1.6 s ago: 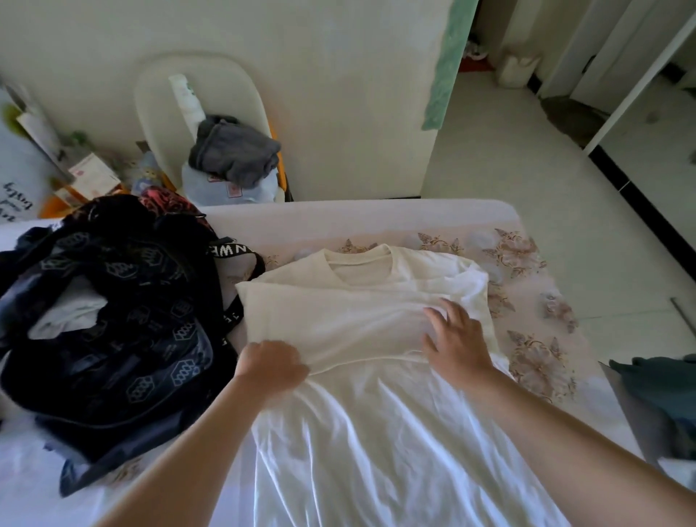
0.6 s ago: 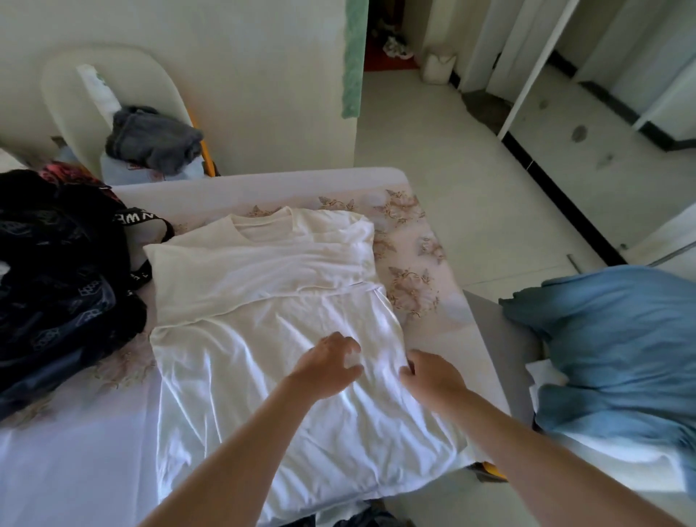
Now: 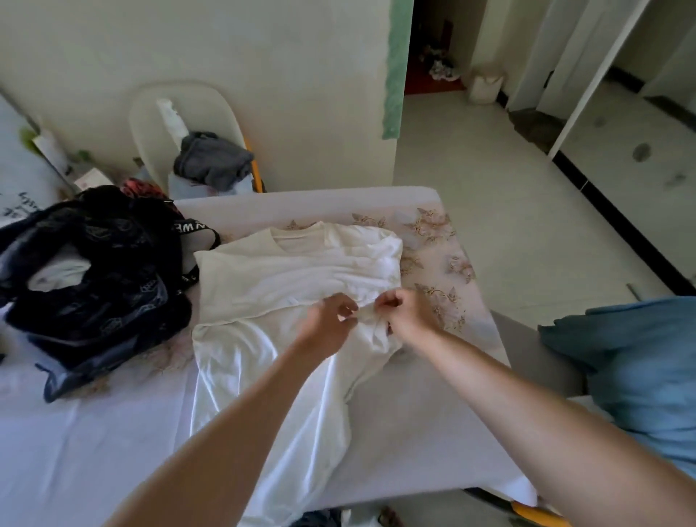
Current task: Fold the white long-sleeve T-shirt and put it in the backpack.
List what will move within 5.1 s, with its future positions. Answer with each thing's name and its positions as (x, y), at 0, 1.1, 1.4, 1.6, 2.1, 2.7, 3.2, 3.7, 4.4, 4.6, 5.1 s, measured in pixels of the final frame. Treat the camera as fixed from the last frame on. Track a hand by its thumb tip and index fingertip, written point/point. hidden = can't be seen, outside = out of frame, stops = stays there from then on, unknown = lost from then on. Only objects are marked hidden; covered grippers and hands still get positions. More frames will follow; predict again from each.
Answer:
white long-sleeve T-shirt: (291, 342) (291, 307) (288, 309) (288, 308) (293, 272) (296, 269) (297, 279) (308, 287) (316, 306) (311, 310) (304, 312)
left hand: (352, 320)/(354, 310) (273, 322)/(287, 317) (326, 408)/(321, 345) (294, 360)/(305, 352) (234, 228)/(254, 225) (298, 284)/(304, 272) (289, 329)/(293, 307) (302, 346)/(304, 334) (315, 331)/(322, 302) (287, 298)/(288, 300) (203, 268)/(218, 243)
right hand: (383, 307)/(376, 307) (357, 320)/(338, 299) (384, 313)/(364, 302) (374, 304)/(359, 303) (376, 228)/(380, 244) (387, 284)/(389, 280) (383, 306)/(387, 304) (423, 309)/(434, 308) (370, 300)/(358, 285) (329, 300)/(318, 291) (290, 272)/(285, 258)

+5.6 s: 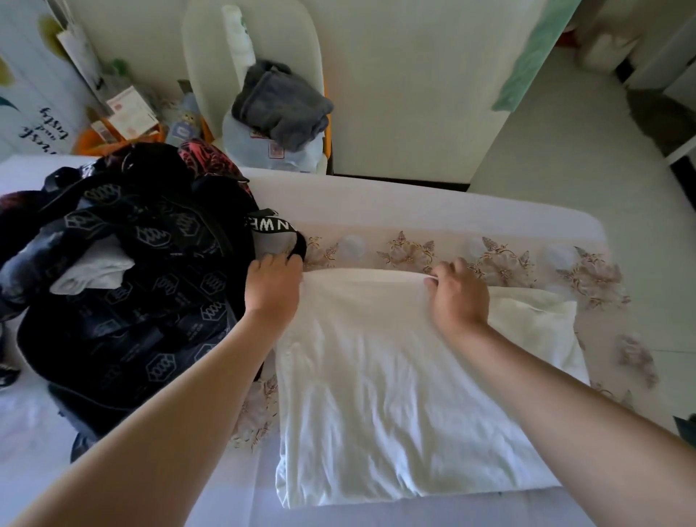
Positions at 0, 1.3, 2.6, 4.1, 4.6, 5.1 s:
white long-sleeve T-shirt: (419, 389) (427, 428) (423, 433) (459, 430) (468, 433) (471, 410)
left hand: (293, 274)/(293, 272) outside/(309, 498) (383, 302)/(378, 299) (558, 291)/(545, 289) (572, 350)/(569, 357) (581, 295)/(580, 285)
right hand: (434, 293)/(439, 287) outside/(430, 479) (569, 333)/(560, 335) (578, 417)/(599, 432) (589, 428)/(600, 435) (588, 344)/(578, 330)

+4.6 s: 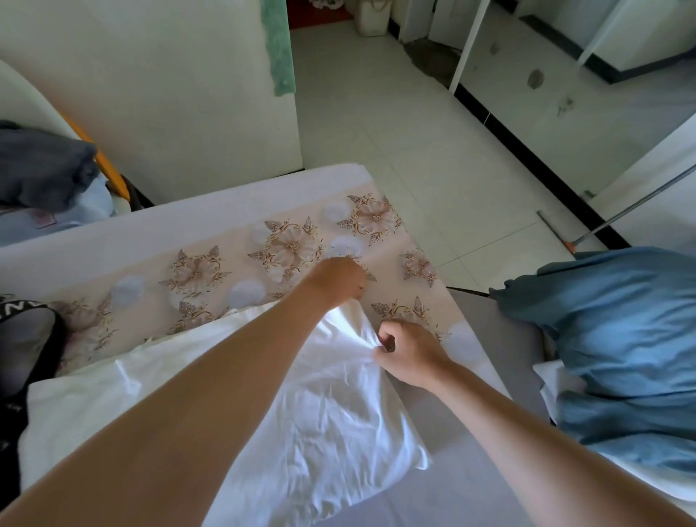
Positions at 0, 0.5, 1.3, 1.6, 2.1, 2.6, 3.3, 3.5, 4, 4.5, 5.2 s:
white long-sleeve T-shirt: (285, 413) (271, 392) (218, 413) (221, 432) (230, 438) (200, 493) (159, 485) (155, 483) (152, 474) (147, 497) (146, 518)
left hand: (354, 289)/(353, 296) (327, 242)/(326, 233) (330, 342)/(333, 309) (366, 355)/(369, 338) (364, 369)/(394, 359) (226, 428)/(256, 407) (161, 406)/(160, 368) (140, 447)/(132, 398) outside/(187, 469) outside outside
right hand: (380, 348)/(388, 350) (347, 281)/(337, 273) (369, 375)/(385, 345) (380, 392)/(387, 370) (391, 422)/(402, 408) (299, 473)/(280, 435) outside/(213, 424) outside/(207, 433) (216, 488)/(217, 445) (43, 502)/(19, 507) (123, 428)/(128, 432)

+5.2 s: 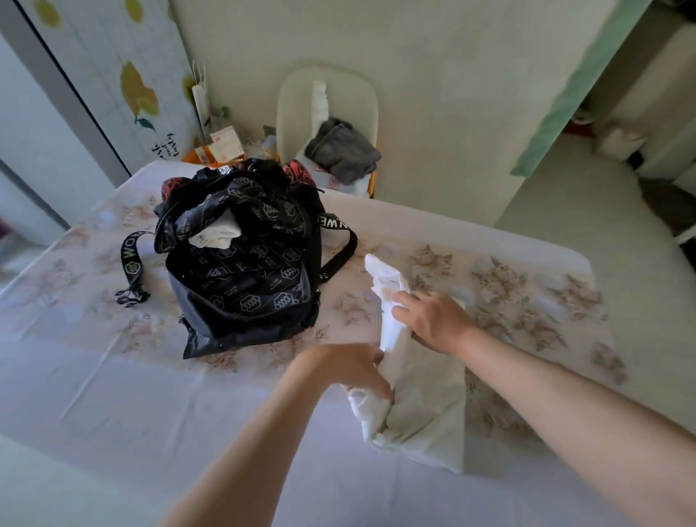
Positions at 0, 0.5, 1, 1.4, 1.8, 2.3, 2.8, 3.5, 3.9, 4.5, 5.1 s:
white long-sleeve T-shirt: (413, 369) (431, 375) (427, 374) (426, 373) (435, 367) (432, 371) (429, 370) (436, 362) (434, 348) (428, 348) (439, 359)
left hand: (392, 397)/(387, 380) (422, 407)/(424, 365) (421, 374)/(416, 335) (421, 394)/(406, 348) (441, 396)/(432, 364) (403, 445)/(394, 422) (386, 438)/(396, 432) (414, 357)/(410, 340) (427, 403)/(438, 351) (411, 395)/(418, 358) (427, 345)/(434, 331)
right hand: (419, 316)/(414, 321) (455, 375)/(439, 356) (411, 291)/(415, 282) (410, 282)/(414, 282) (450, 299)/(456, 301) (434, 389)/(432, 353) (451, 480)/(443, 421) (480, 374)/(479, 367) (467, 342)/(478, 336) (438, 396)/(437, 350) (456, 339)/(460, 328)

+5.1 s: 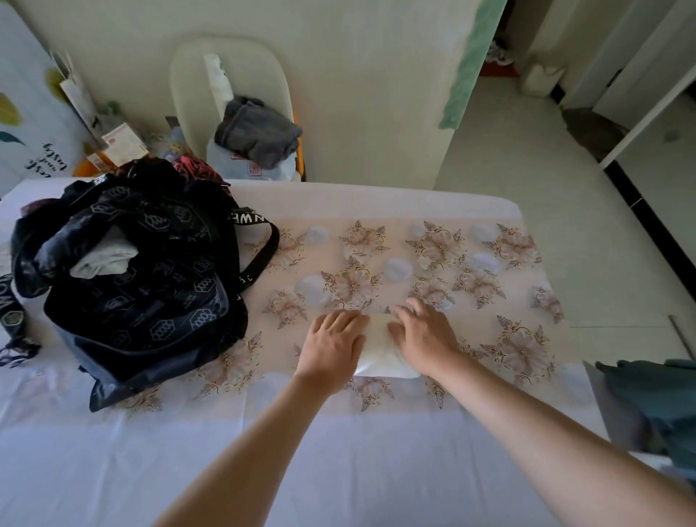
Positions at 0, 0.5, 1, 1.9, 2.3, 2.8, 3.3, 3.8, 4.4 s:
white long-sleeve T-shirt: (375, 346) (375, 330) (380, 328) (371, 337) (359, 339) (378, 339) (279, 375) (278, 413) (234, 415)
left hand: (358, 335)/(365, 318) (355, 307)/(356, 301) (359, 313)/(362, 300) (362, 369)/(345, 302) (350, 318)/(328, 326) (367, 341)/(357, 313) (283, 383)/(280, 320) (288, 455)/(283, 366) (234, 408)/(249, 362)
right hand: (390, 320)/(394, 306) (390, 315)/(387, 293) (399, 332)/(407, 337) (389, 364)/(404, 320) (370, 333)/(371, 307) (374, 362)/(361, 292) (316, 398)/(315, 357) (319, 417)/(301, 354) (271, 408)/(263, 356)

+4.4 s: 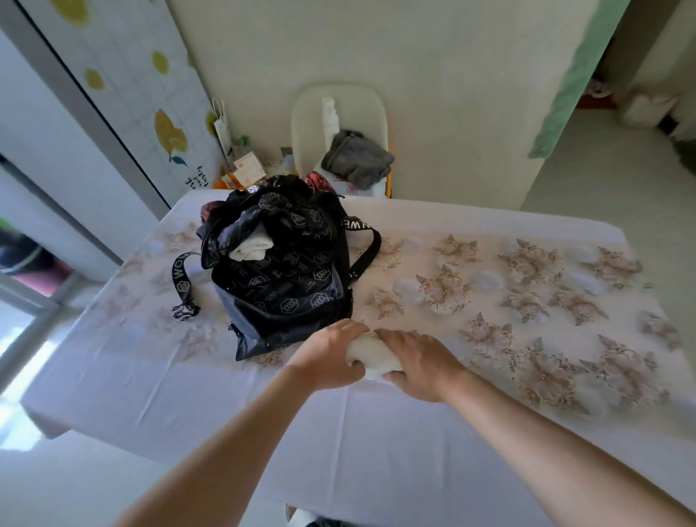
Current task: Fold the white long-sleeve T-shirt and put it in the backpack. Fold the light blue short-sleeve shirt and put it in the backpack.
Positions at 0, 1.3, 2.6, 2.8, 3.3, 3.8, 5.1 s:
white long-sleeve T-shirt: (373, 354) (250, 249) (227, 244) (223, 245) (202, 243) (270, 257) hidden
left hand: (357, 362)/(369, 329) (217, 219)/(246, 192) (234, 279)/(248, 246) (231, 275)/(247, 241) (263, 253)/(269, 240) (526, 296)/(536, 297) outside
right hand: (383, 371)/(377, 329) (280, 291)/(279, 243) (266, 285)/(257, 246) (257, 289)/(259, 245) (276, 264)/(283, 242) (548, 310)/(540, 306) outside

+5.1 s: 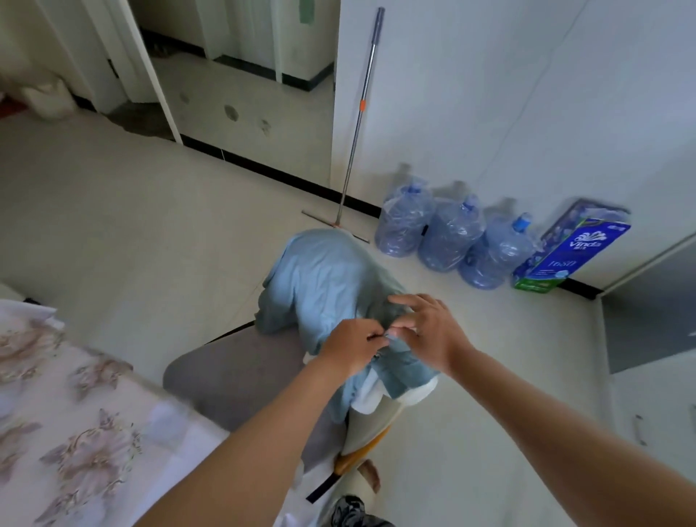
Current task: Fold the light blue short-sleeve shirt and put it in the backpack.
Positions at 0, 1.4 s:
light blue short-sleeve shirt: (337, 304) outside
left hand: (385, 340)/(379, 347) outside
right hand: (390, 331)/(386, 333) (91, 346)/(108, 317)

